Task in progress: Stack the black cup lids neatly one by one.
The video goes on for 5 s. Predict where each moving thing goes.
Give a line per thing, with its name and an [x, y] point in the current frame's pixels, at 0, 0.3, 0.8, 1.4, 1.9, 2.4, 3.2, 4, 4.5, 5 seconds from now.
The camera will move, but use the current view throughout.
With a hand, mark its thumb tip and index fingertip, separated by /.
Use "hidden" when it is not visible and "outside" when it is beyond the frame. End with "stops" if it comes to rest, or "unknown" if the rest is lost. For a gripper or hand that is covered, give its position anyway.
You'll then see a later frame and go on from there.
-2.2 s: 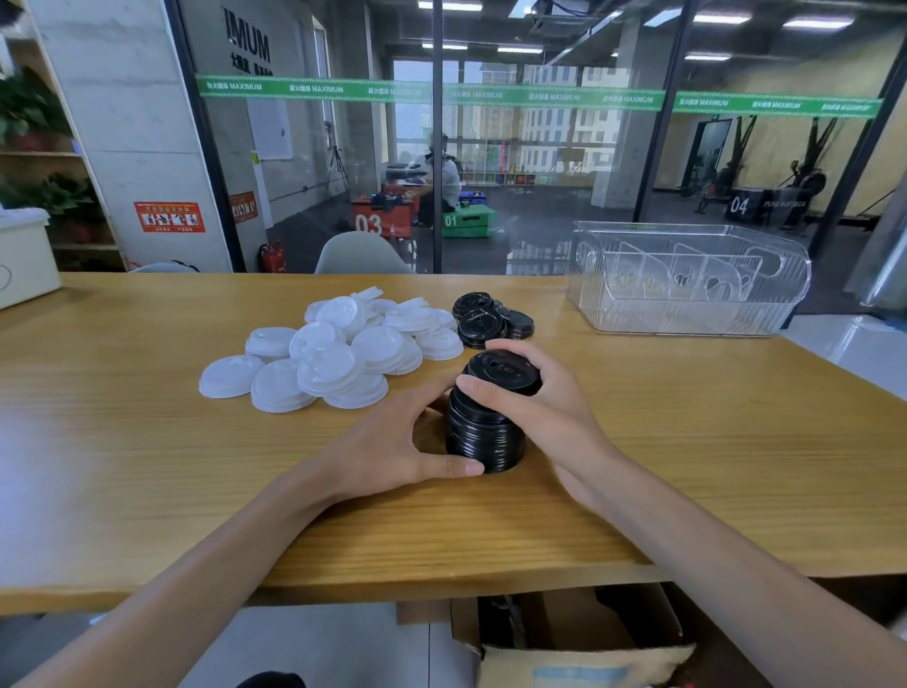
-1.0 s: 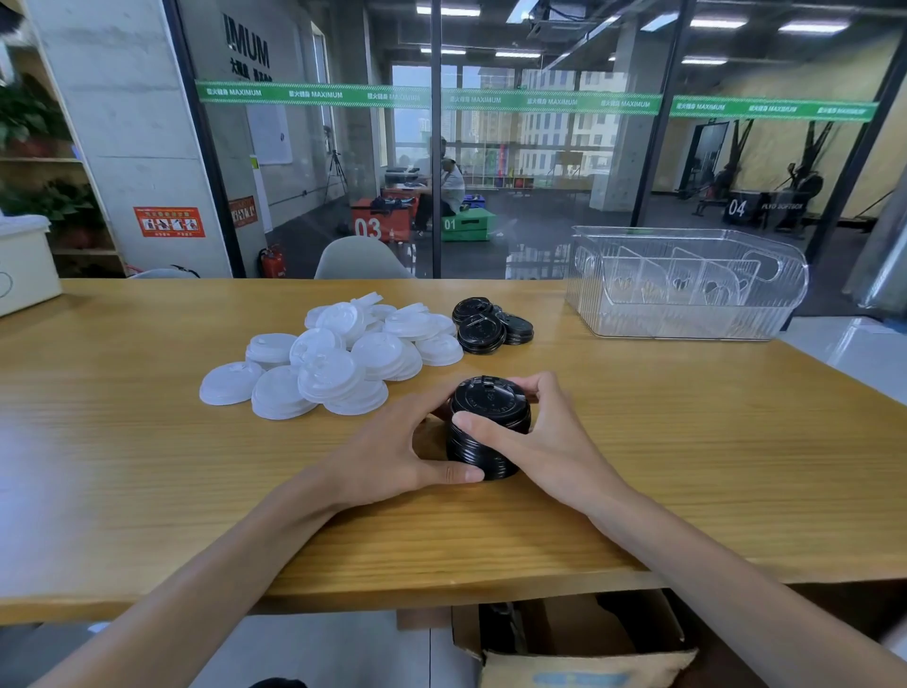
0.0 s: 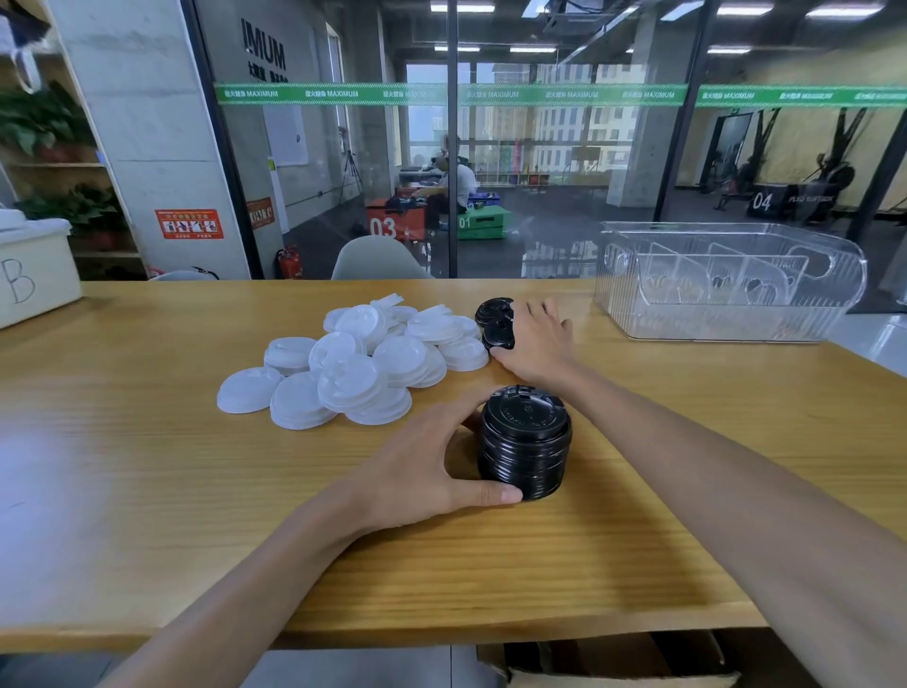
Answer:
black cup lid: [502, 332] [504, 332] [530, 338] [531, 399] [527, 409] [527, 408] [526, 409] [526, 409] [526, 409] hidden
black cup lid: [553, 332] [553, 332] [553, 332] [553, 332] [553, 332] [553, 332] [536, 327] [549, 313] [559, 360] [534, 384]
left hand: [514, 488]/[520, 396] [519, 489]/[522, 393] [520, 490]/[525, 390] [521, 490]/[519, 391] [519, 492]/[518, 378] [521, 491]/[523, 387] [514, 490]/[521, 405] [515, 495]/[508, 437] [518, 495]/[508, 435] [520, 494]/[506, 430]
right hand: [494, 348]/[515, 316] [490, 349]/[517, 316] [511, 352]/[545, 321] [496, 420]/[530, 385] [491, 440]/[528, 392] [521, 426]/[558, 362] [526, 323]/[552, 304] [531, 325]/[559, 293] [541, 370]/[567, 340] [491, 385]/[555, 376]

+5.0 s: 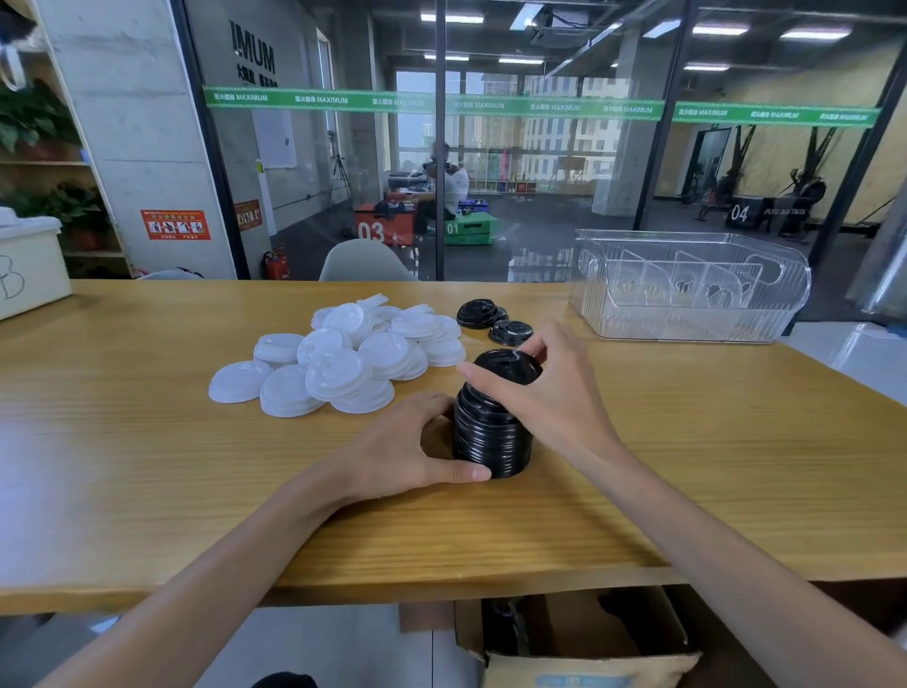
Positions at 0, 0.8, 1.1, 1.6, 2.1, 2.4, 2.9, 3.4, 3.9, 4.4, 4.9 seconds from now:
black cup lid: [503, 373] [493, 389] [494, 391] [495, 392] [497, 394] [497, 394] [497, 394] [497, 394] hidden hidden hidden
black cup lid: [510, 332] [510, 332] [510, 332] [510, 332] [510, 332] [508, 330] [508, 335] [521, 329] [498, 366] [494, 386] [498, 385]
right hand: [464, 372]/[522, 366] [455, 385]/[487, 372] [471, 403]/[490, 377] [484, 392]/[492, 371] [521, 342]/[536, 328] [499, 337]/[525, 315] [498, 346]/[520, 343] [498, 336]/[524, 321] [457, 367]/[522, 369] [451, 394]/[520, 380] [460, 379]/[501, 367]

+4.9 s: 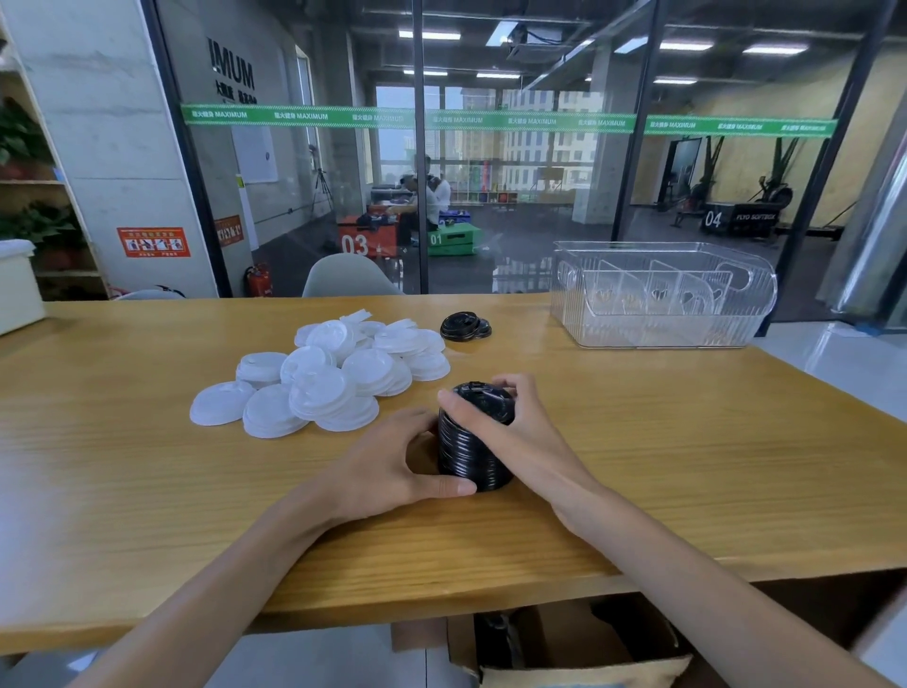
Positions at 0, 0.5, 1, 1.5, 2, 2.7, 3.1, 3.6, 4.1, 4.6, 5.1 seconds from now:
black cup lid: [461, 325] [461, 325] [456, 323] [462, 317] [482, 372] [495, 371] [504, 346] [478, 401] stops
right hand: [441, 396]/[483, 381] [484, 336]/[507, 326] [446, 335]/[466, 313] [450, 330]/[478, 313] [477, 377]/[492, 352] [480, 388]/[503, 356] [506, 373]/[507, 325] [492, 424]/[470, 374] [492, 429]/[464, 381] [495, 411]/[460, 375] [469, 432]/[448, 410]

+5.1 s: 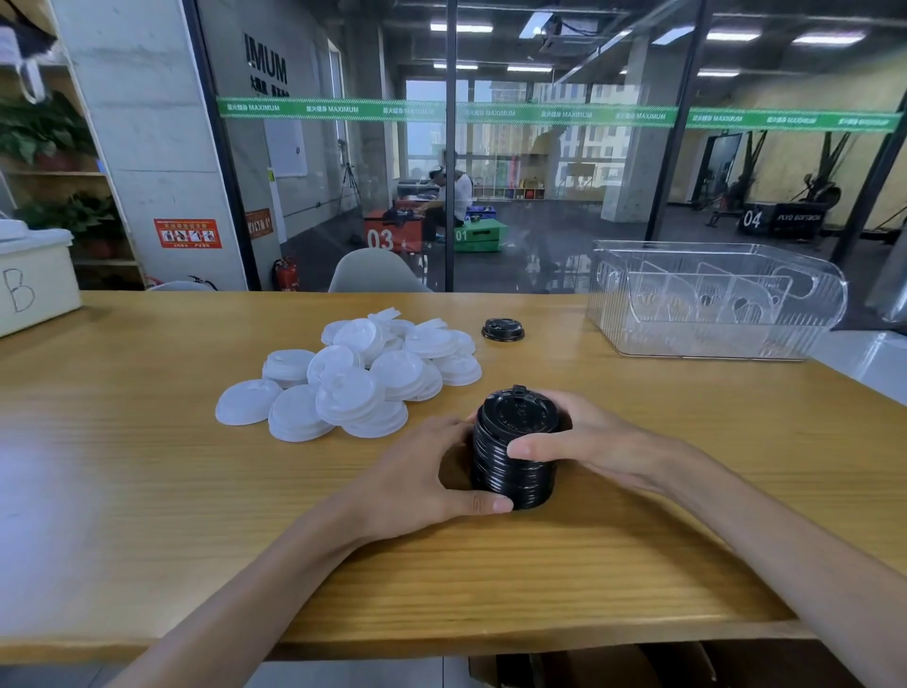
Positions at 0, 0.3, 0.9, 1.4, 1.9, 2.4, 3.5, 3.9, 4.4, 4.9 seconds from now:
black cup lid: [503, 329] [503, 329] [503, 329] [498, 333] [500, 339] [518, 339] [523, 410] [522, 407] [528, 413] [532, 415]
right hand: [510, 449]/[485, 421] [519, 449]/[484, 415] [524, 350]/[519, 318] [501, 337]/[509, 316] [490, 346]/[515, 319] [502, 341]/[524, 329] [476, 412]/[542, 394] [475, 416]/[539, 399] [477, 418]/[534, 405] [511, 434]/[532, 382]

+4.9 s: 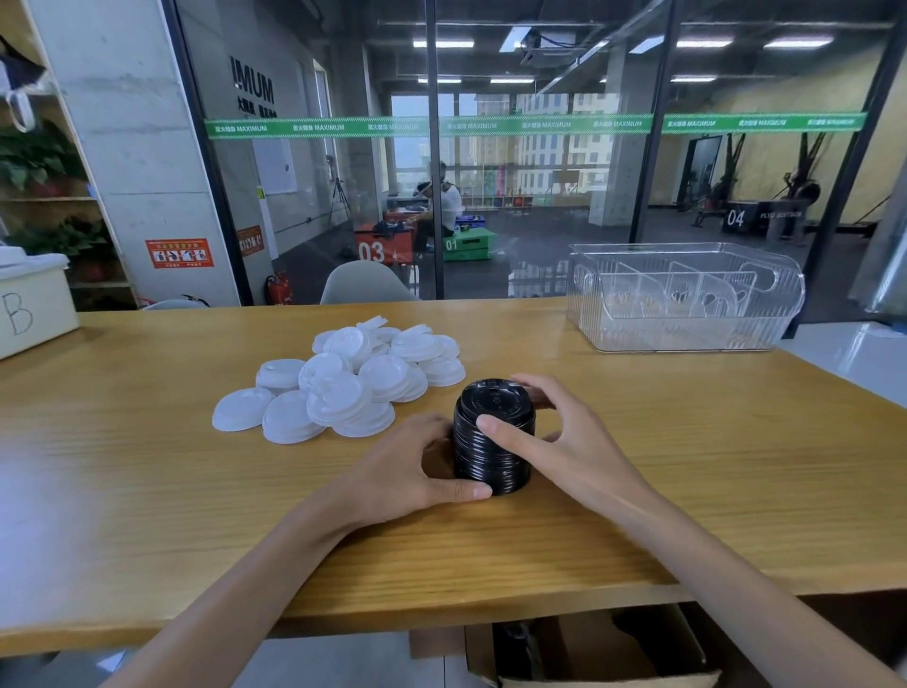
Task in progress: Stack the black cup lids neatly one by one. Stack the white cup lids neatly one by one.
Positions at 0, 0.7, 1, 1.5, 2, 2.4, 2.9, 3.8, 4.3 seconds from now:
stack of black cup lids: [493, 441] [499, 436] [551, 419] [713, 410] [816, 426] stops
black cup lid: [495, 401] [504, 398] [566, 382] [757, 374] [883, 394] [904, 392] [904, 392] hidden hidden
white cup lid: [336, 399] [336, 399] [336, 399] [336, 399] [336, 399] [336, 399] [336, 399] [324, 389] [369, 407]
left hand: [489, 487]/[482, 440] [491, 484]/[485, 420] [550, 468]/[538, 409] [729, 460]/[696, 409] [852, 478]/[801, 422] [848, 466]/[783, 397] [626, 408]/[625, 376] [353, 399]/[329, 364] [401, 427]/[375, 372]
right hand: [482, 422]/[504, 377] [512, 467]/[518, 411] [577, 452]/[579, 399] [768, 444]/[766, 398] [893, 462]/[878, 420] outside [731, 384]/[726, 334] [427, 465]/[433, 444] [448, 429]/[448, 405]

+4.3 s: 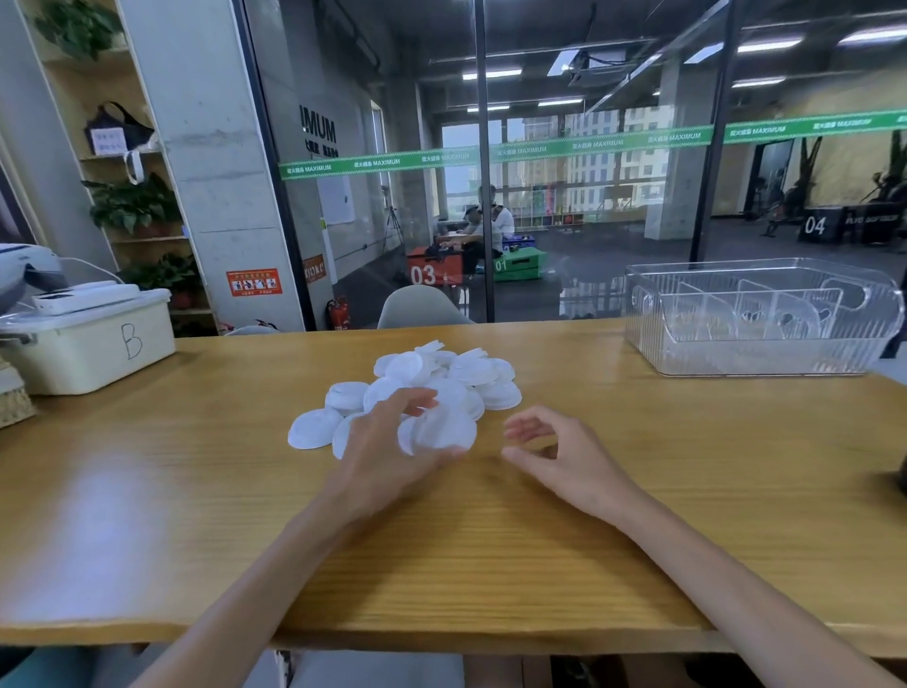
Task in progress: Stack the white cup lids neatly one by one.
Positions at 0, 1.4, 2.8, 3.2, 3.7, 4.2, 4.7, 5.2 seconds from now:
white cup lid: [429, 430] [494, 482] [496, 488] stops
white cup lid: [349, 436] [362, 436] [493, 470] stops
left hand: [460, 450]/[436, 397] [362, 434]/[339, 408] [502, 499]/[486, 442] [497, 493]/[498, 452] [493, 493]/[500, 459] [491, 495]/[500, 456] [362, 449]/[353, 416] [365, 459]/[356, 414]
right hand: [506, 453]/[506, 430] [513, 521]/[508, 410] [509, 506]/[500, 452] [507, 493]/[498, 458] [507, 491]/[499, 451] [507, 497]/[498, 454] stops

